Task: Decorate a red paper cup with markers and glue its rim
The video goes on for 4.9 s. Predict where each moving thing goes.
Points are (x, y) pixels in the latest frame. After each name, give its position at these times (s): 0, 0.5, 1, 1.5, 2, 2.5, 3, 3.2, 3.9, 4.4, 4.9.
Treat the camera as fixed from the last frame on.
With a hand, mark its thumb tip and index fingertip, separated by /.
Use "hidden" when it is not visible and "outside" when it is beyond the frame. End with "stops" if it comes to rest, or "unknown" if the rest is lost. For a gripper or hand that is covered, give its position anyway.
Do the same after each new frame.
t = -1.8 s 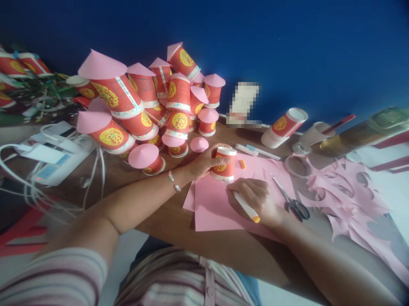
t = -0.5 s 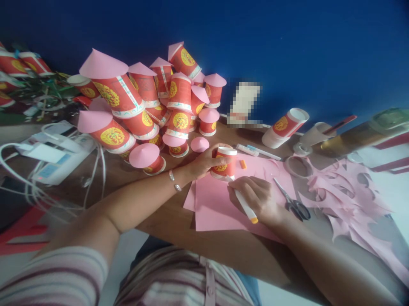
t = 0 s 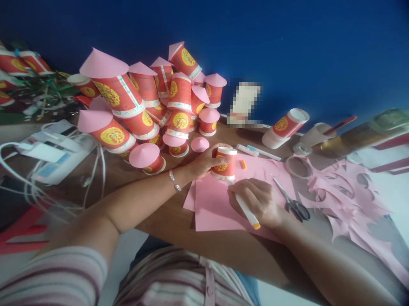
white marker with orange end: (246, 210) (243, 207) (240, 206) (243, 205) (243, 205) (241, 201) (243, 202) (244, 203) stops

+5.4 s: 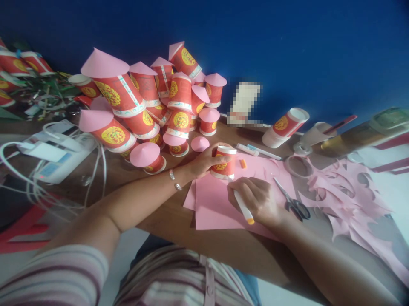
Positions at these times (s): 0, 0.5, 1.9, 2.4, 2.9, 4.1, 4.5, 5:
red paper cup with gold emblem: (224, 162) (224, 162) (220, 154) (221, 156) (220, 154) hidden (222, 158) (223, 159)
white marker with orange end: (243, 206) (242, 206) (241, 180) (237, 179) (241, 173) (239, 196) (240, 200) (247, 200)
left hand: (232, 159)/(231, 150) (232, 158)/(231, 150) (220, 144)/(228, 146) (223, 146)/(232, 147) (219, 144)/(231, 146) unknown
right hand: (234, 184)/(232, 192) (231, 184)/(231, 192) (238, 178)/(228, 171) (236, 176)/(223, 168) (234, 172)/(228, 167) (227, 186)/(221, 175) (226, 188)/(224, 182) (232, 183)/(229, 184)

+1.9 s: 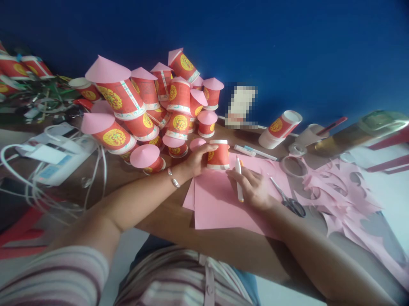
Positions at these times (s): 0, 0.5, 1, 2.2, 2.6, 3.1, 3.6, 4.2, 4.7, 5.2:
white marker with orange end: (239, 179) (235, 179) (239, 173) (237, 195) (238, 199) (244, 199) stops
right hand: (236, 178)/(226, 171) (234, 176)/(222, 169) (231, 173)/(226, 167) (225, 186)/(219, 175) (225, 188)/(222, 182) (229, 183)/(227, 184) stops

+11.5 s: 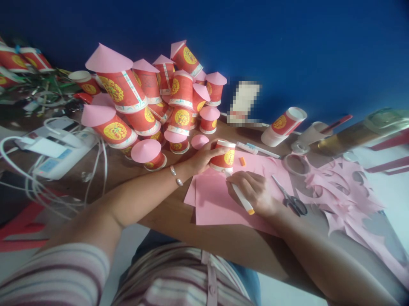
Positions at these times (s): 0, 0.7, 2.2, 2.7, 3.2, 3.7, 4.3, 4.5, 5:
white marker with orange end: (242, 197) (241, 196) (246, 167) (243, 162) (240, 172) (242, 184) (248, 197) stops
left hand: (230, 148)/(229, 146) (229, 148)/(229, 147) (221, 139)/(229, 143) (217, 138)/(228, 139) (218, 136)/(228, 141) (226, 145)/(231, 148) (227, 147)/(229, 152) stops
right hand: (230, 181)/(228, 183) (231, 179)/(228, 181) (236, 167)/(237, 156) (233, 164)/(235, 153) (232, 171)/(229, 163) (233, 177)/(227, 167) (232, 180)/(230, 182) stops

